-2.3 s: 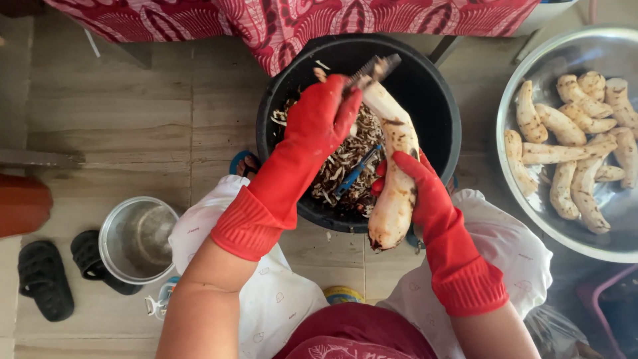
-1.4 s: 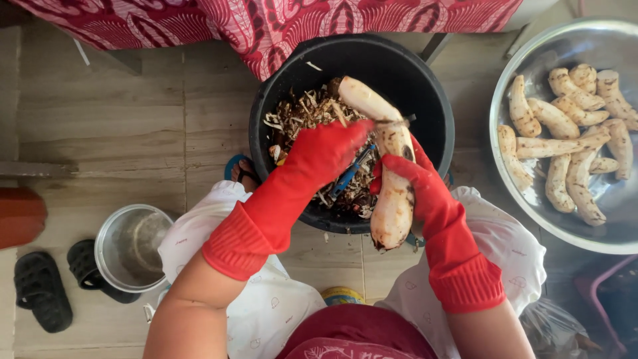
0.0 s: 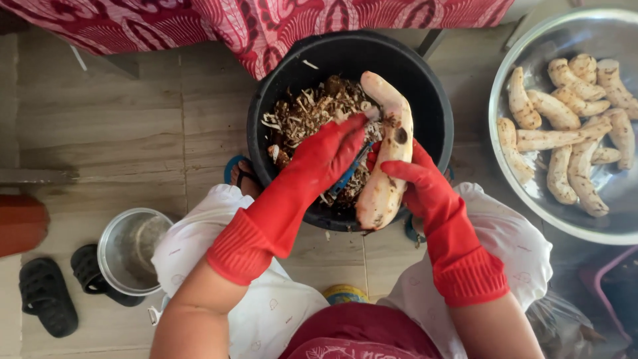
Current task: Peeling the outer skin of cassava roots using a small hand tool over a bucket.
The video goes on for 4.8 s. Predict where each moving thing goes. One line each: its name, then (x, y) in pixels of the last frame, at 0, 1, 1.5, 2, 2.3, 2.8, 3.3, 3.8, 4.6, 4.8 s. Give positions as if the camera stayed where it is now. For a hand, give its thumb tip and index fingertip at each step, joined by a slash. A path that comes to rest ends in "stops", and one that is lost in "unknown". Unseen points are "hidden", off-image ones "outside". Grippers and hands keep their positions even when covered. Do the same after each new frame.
long curved peeled cassava root: (396, 148) (394, 147) (396, 145) (398, 143) (396, 139) (395, 146) (388, 150) (380, 153) (377, 165) (377, 148)
yellow-handled metal peeler: (361, 120) (378, 151) (359, 163) (360, 163) (361, 155) (361, 153) (353, 153) (360, 128) (360, 140) (346, 124)
left hand: (361, 107)/(352, 112) (378, 167)/(383, 142) (359, 169)/(368, 145) (358, 168)/(371, 146) (359, 158)/(373, 140) (361, 164)/(371, 136) (350, 163)/(362, 135) (352, 141)/(354, 127) (378, 154)/(359, 154) (362, 131)/(350, 150)
right hand: (381, 169)/(386, 139) (357, 174)/(379, 121) (364, 173)/(392, 111) (358, 175)/(391, 107) (357, 172)/(390, 100) (363, 172)/(388, 109) (357, 175)/(373, 116) (358, 178)/(370, 121) (338, 188)/(357, 135) (344, 180)/(370, 117)

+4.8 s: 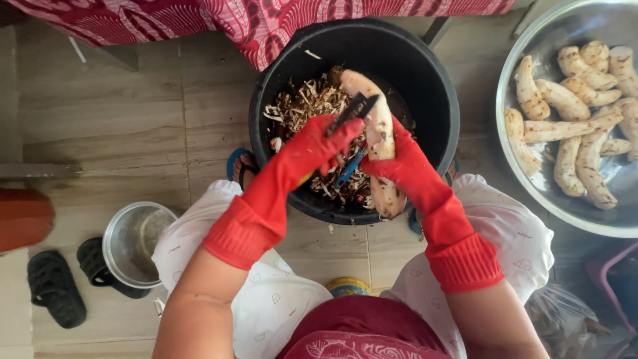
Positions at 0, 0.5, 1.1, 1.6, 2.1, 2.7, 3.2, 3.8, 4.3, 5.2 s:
long curved peeled cassava root: (380, 140) (373, 135) (382, 137) (400, 132) (393, 144) (395, 145) (401, 139) (411, 135) (401, 130) (402, 136)
yellow-handled metal peeler: (348, 116) (360, 122) (349, 128) (365, 130) (376, 135) (375, 141) (376, 139) (382, 136) (347, 107) (375, 137)
left hand: (364, 122)/(352, 142) (379, 146)/(349, 117) (359, 130)/(354, 142) (372, 146)/(376, 95) (417, 184)/(399, 84) (408, 183)/(390, 95) (402, 164)/(389, 99) (397, 148)/(392, 104) (353, 127)/(351, 74) (397, 175)/(383, 99)
right hand: (347, 172)/(372, 108) (354, 174)/(368, 109) (346, 165)/(375, 109) (412, 95)/(383, 101) (391, 91)/(362, 108) (390, 113)/(373, 117) (405, 103)/(386, 112) (433, 115)/(414, 119) (434, 110)/(413, 113) (414, 96)/(404, 113)

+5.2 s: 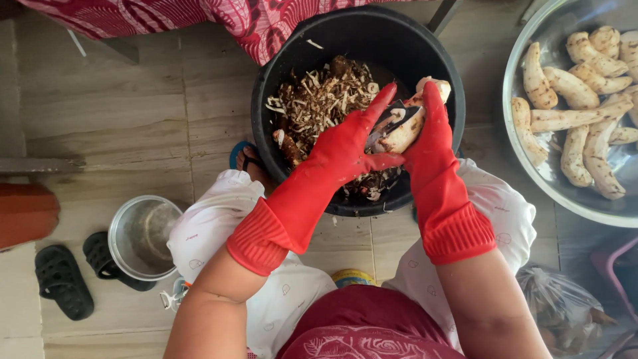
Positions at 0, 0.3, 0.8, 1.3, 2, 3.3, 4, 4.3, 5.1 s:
long curved peeled cassava root: (410, 124) (406, 125) (410, 120) (403, 122) (401, 130) (403, 126) (413, 123) (418, 107) (398, 101)
yellow-handled metal peeler: (382, 126) (380, 132) (384, 133) (367, 105) (386, 124) (396, 126) (397, 127) (347, 92) (379, 133)
left hand: (404, 164)/(390, 87) (405, 160)/(387, 97) (393, 163)/(393, 91) (387, 130)/(387, 75) (414, 159)/(402, 88) (412, 142)/(411, 89) (410, 137)/(418, 104) (348, 112)/(346, 81) (359, 146)/(370, 127)
right hand: (424, 82)/(412, 100) (415, 80)/(406, 82) (419, 85)/(426, 94) (429, 95)/(402, 100) (422, 105)/(395, 105) (424, 110)/(396, 97) (437, 112)/(404, 101) (453, 97)/(421, 89) (392, 142)/(382, 97)

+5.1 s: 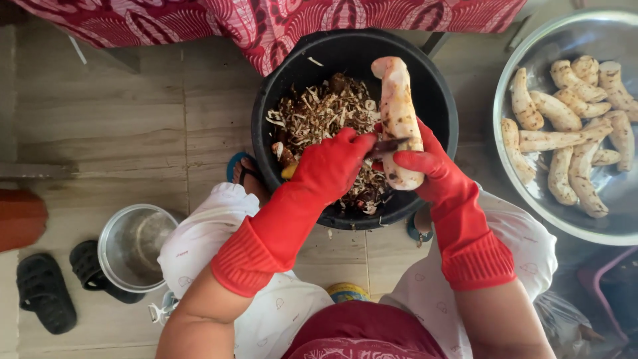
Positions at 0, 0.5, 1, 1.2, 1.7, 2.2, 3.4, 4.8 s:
long curved peeled cassava root: (400, 120) (400, 126) (404, 121) (402, 120) (407, 118) (405, 122) (373, 117) (346, 158)
yellow-handled metal peeler: (379, 149) (386, 144) (381, 155) (372, 125) (381, 164) (380, 159) (361, 138) (323, 111)
left hand: (360, 161)/(371, 143) (373, 159)/(375, 146) (362, 161)/(374, 145) (363, 145)/(366, 126) (375, 174)/(384, 139) (381, 171)/(382, 135) (369, 145)/(356, 122) (365, 137)/(345, 119)
right hand: (394, 158)/(384, 115) (389, 173)/(383, 125) (407, 149)/(401, 119) (401, 154)/(399, 125) (379, 180)/(394, 105) (368, 183)/(394, 105) (355, 174)/(386, 121) (348, 198)/(352, 152)

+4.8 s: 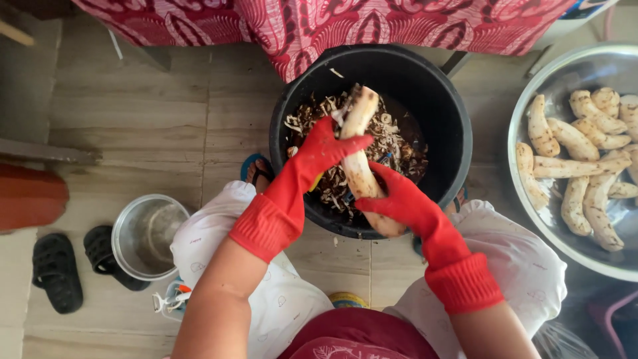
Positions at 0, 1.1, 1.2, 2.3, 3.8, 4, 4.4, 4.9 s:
long curved peeled cassava root: (357, 165) (367, 188) (370, 187) (374, 196) (379, 197) (377, 196) (384, 198) (382, 193)
yellow-handled metal peeler: (339, 118) (348, 137) (353, 141) (344, 147) (356, 150) (359, 143) (351, 141) (338, 161)
left hand: (377, 145)/(359, 127) (362, 149)/(364, 105) (361, 158)/(364, 107) (360, 162)/(373, 120) (374, 162)/(382, 117) (378, 146)/(381, 121) (370, 139)/(393, 124) (359, 112)/(366, 124)
right hand: (356, 204)/(363, 160) (352, 214)/(358, 178) (355, 217)/(360, 180) (374, 249)/(356, 228) (379, 248)/(363, 225) (375, 251)/(364, 226) (389, 259)/(350, 216) (381, 245)/(352, 225)

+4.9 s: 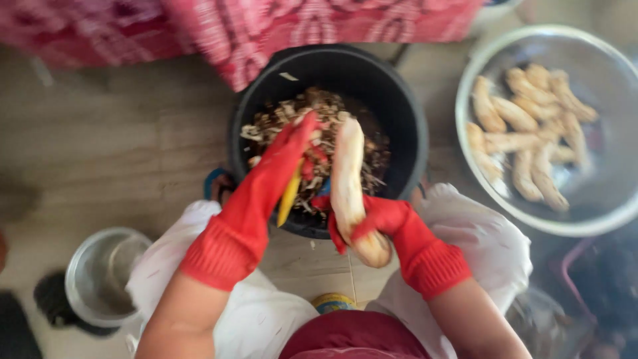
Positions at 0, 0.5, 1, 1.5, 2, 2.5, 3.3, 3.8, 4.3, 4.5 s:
long curved peeled cassava root: (348, 192) (471, 164) (486, 154) stops
yellow-handled metal peeler: (299, 168) (298, 171) (289, 176) (275, 163) (269, 137) (290, 137) (277, 98) (283, 94) (308, 95) (279, 91)
brown unpeeled cassava root: hidden hidden hidden hidden (348, 208) (351, 191) (352, 125) stops
left hand: (312, 117)/(322, 127) (310, 157)/(307, 157) (301, 166)/(289, 163) (291, 162)/(273, 138) (275, 179)/(260, 148) (290, 176)/(292, 147) (311, 117)/(265, 47) (315, 114)/(269, 46) (314, 100)/(302, 73) (294, 98)/(271, 61)
right hand: (353, 245)/(322, 229) (490, 146)/(471, 143) (472, 145)/(473, 150) (362, 179)/(372, 171) (350, 212)/(349, 187) (355, 168)/(350, 182) (342, 179)/(346, 128) (344, 177)/(347, 129) (337, 175)/(352, 138) (332, 183)/(343, 142)

